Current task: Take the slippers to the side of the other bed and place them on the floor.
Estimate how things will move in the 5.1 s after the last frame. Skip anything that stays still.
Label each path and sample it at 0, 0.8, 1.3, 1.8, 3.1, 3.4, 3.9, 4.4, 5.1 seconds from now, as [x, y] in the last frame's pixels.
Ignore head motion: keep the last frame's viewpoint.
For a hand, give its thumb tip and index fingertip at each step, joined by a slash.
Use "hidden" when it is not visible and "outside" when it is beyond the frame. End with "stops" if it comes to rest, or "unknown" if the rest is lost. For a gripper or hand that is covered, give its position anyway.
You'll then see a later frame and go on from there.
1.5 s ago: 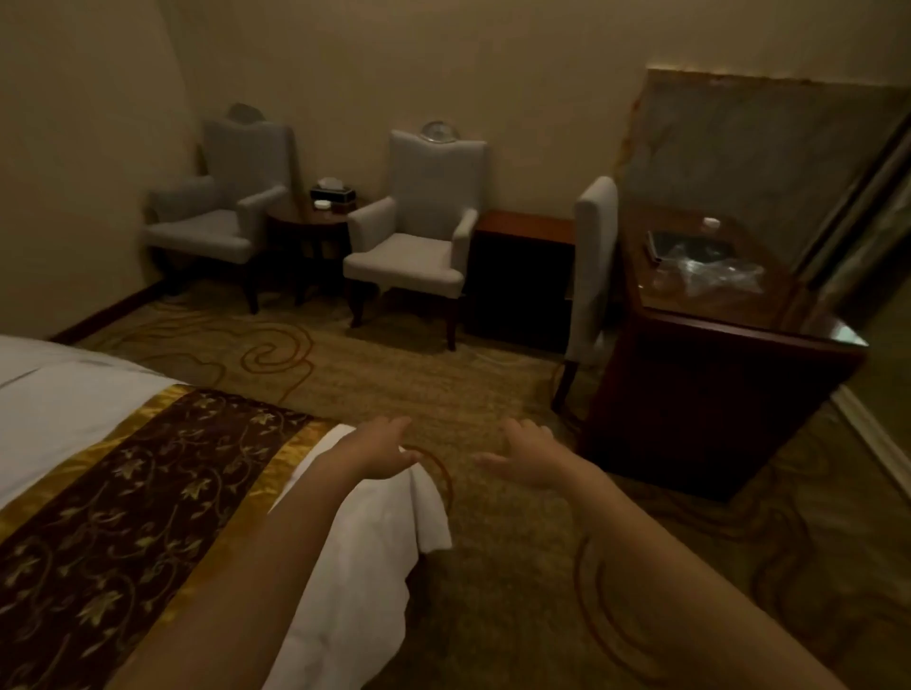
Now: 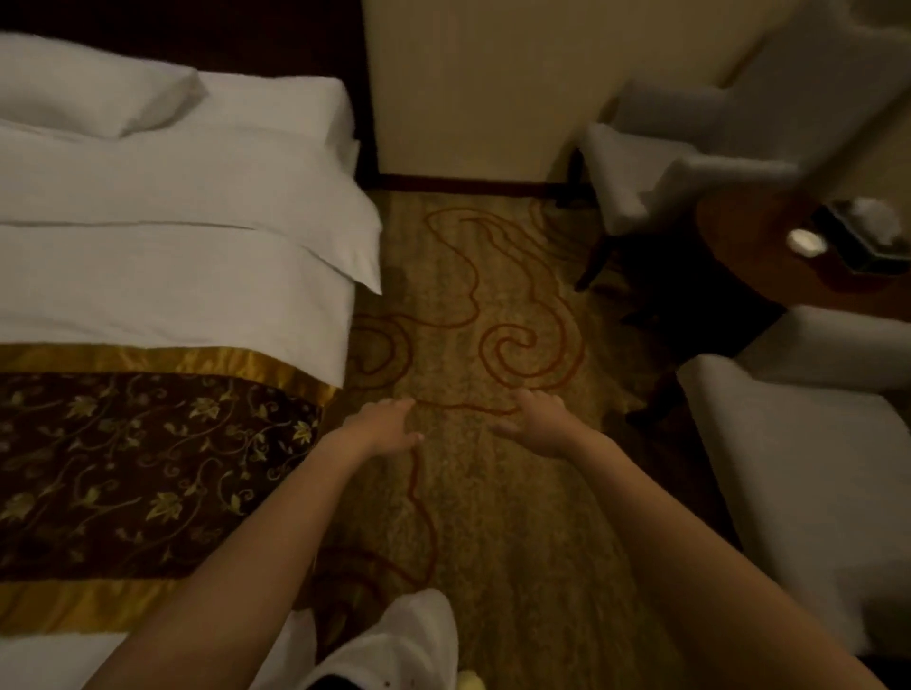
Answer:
white hotel slipper: hidden [365, 443] [365, 443] [365, 443] [370, 407] stops
left hand: [427, 432]/[415, 397] [376, 291]/[350, 288] [387, 396]/[360, 403] [375, 474]/[356, 485] [367, 480]/[345, 493] [367, 481]/[344, 492] [366, 481]/[344, 493] [366, 482]/[345, 493] [342, 473]/[327, 490]
right hand: [489, 421]/[513, 391] [398, 259]/[402, 257] [384, 372]/[378, 366] [372, 449]/[361, 436] [371, 422]/[363, 395] [359, 446]/[347, 425] [363, 450]/[353, 440] [372, 447]/[369, 438] [390, 463]/[359, 447]

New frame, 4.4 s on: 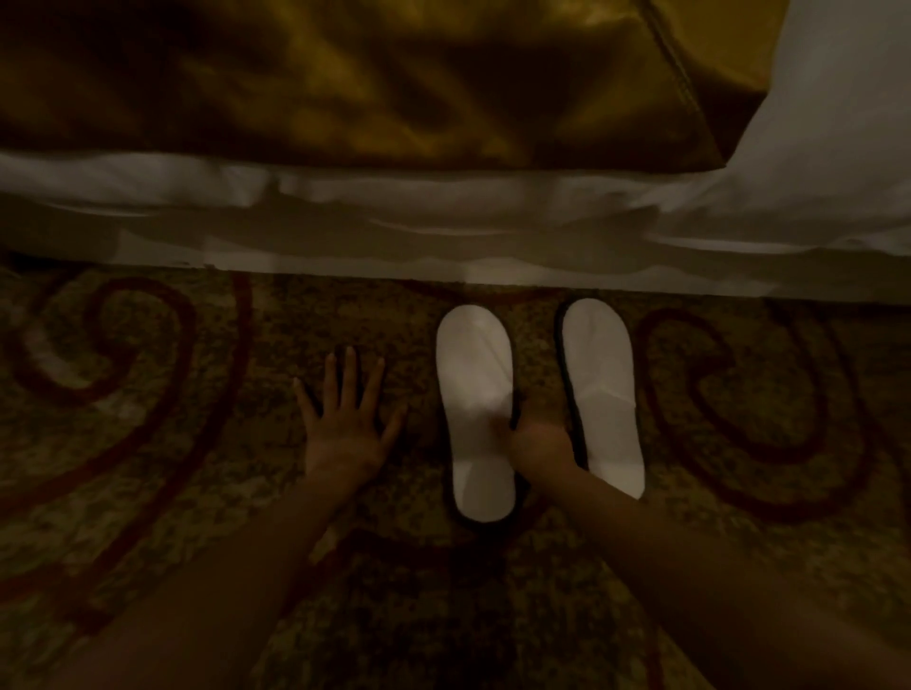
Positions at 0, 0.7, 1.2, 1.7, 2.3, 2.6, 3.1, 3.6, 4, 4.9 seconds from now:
white hotel slipper: [604, 397] [604, 397] [604, 397] [604, 397] [604, 397] [604, 398] [596, 396] [548, 393] [527, 365] [574, 403]
white hotel slipper: [477, 411] [450, 402] [430, 352] [414, 396] [423, 395] stops
left hand: [400, 407]/[375, 356] [417, 336]/[381, 314] [359, 376]/[338, 353] [398, 455]/[352, 421] [437, 451]/[397, 390] [528, 413]/[516, 358] [523, 419]/[505, 367] [493, 321]/[464, 305] [461, 389]/[450, 371] [467, 399]/[446, 345]
right hand: [494, 414]/[521, 406] [450, 471]/[490, 378] [489, 372]/[519, 316] [437, 401]/[457, 384] [485, 398]/[509, 369] [582, 409]/[646, 384] [569, 432]/[636, 384] [577, 467]/[595, 367] [589, 378]/[598, 386] [588, 429]/[627, 386]

